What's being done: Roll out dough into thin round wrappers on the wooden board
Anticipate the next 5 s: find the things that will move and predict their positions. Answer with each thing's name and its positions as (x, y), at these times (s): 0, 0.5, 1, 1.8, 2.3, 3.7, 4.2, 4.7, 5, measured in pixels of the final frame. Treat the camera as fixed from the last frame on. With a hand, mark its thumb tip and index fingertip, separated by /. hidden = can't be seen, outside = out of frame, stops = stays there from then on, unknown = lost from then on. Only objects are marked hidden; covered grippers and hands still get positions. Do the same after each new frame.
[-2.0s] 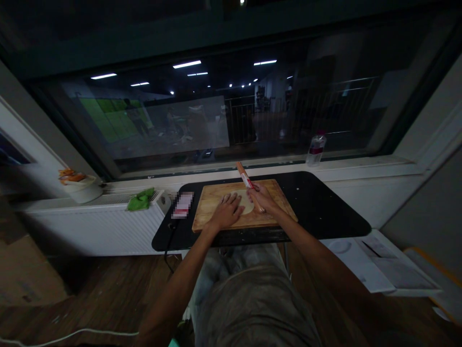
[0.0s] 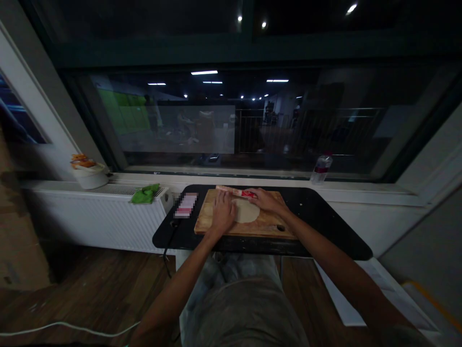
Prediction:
wooden rolling pin with red and white label: (242, 193) (242, 199) (242, 203) stops
left hand: (234, 203)/(231, 192) (234, 201)/(231, 200) (231, 200)/(230, 202) (224, 207)/(231, 200) (229, 200)/(233, 199) (234, 198)/(232, 202) (235, 199)/(235, 203) (232, 200)/(233, 198) (231, 199)/(231, 201)

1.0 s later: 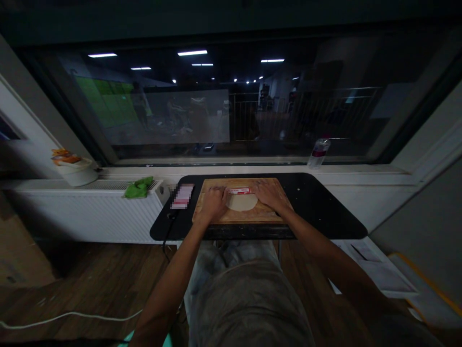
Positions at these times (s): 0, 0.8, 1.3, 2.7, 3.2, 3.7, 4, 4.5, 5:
left hand: (228, 188)/(227, 191) (222, 196)/(228, 189) (226, 189)/(230, 187) (231, 186)/(229, 190) (232, 188)/(232, 191) (229, 188)/(230, 187) stops

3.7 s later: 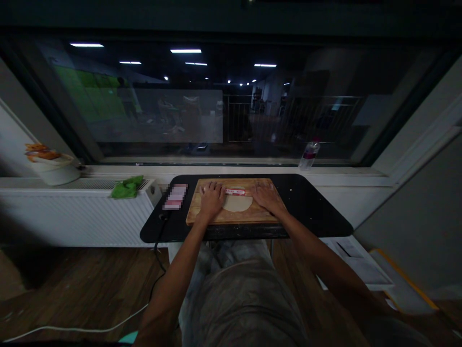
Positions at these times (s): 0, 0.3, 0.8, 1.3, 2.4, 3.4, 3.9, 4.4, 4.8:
right hand: (253, 187)/(253, 187) (254, 189)/(254, 187) (253, 192)/(254, 190) (248, 186)/(245, 182) (243, 187)/(240, 181) (238, 201)/(243, 190) (241, 187)/(244, 183) (241, 190)/(242, 185) (241, 191)/(243, 186)

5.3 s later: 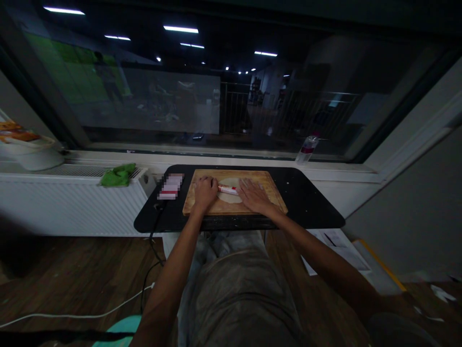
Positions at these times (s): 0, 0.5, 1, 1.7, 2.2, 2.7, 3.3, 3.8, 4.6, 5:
left hand: (214, 179)/(216, 183) (214, 179)/(215, 183) (214, 179)/(215, 183) (214, 184)/(214, 188) (214, 190)/(214, 192) (215, 189)/(216, 192) (214, 187)/(216, 189) stops
right hand: (236, 188)/(238, 180) (237, 188)/(239, 178) (236, 188)/(235, 179) (244, 180)/(242, 171) (246, 186)/(244, 177) (247, 188)/(248, 180) (240, 174)/(241, 170) (244, 183)/(244, 177) unknown

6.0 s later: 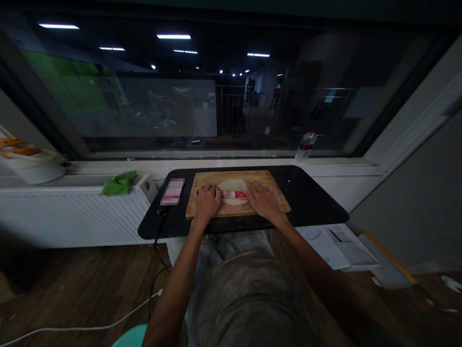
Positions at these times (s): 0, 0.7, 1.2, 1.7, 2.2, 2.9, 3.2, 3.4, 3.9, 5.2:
wooden rolling pin with red and white label: (234, 195) (235, 193) (235, 192) (235, 194) (234, 192) (233, 187) (232, 185) (232, 183) (232, 187) (234, 188)
left hand: (217, 189)/(217, 191) (218, 188)/(217, 191) (218, 188)/(217, 190) (218, 188)/(217, 190) (218, 188)/(215, 190) (216, 188)/(214, 185) stops
right hand: (245, 190)/(246, 182) (245, 187)/(246, 180) (245, 181)/(245, 180) (245, 190)/(247, 183) (237, 180)/(239, 182) (226, 176)/(225, 175) (226, 166)/(229, 171) (226, 164)/(229, 169) (227, 176)/(227, 176) (227, 180)/(228, 176)

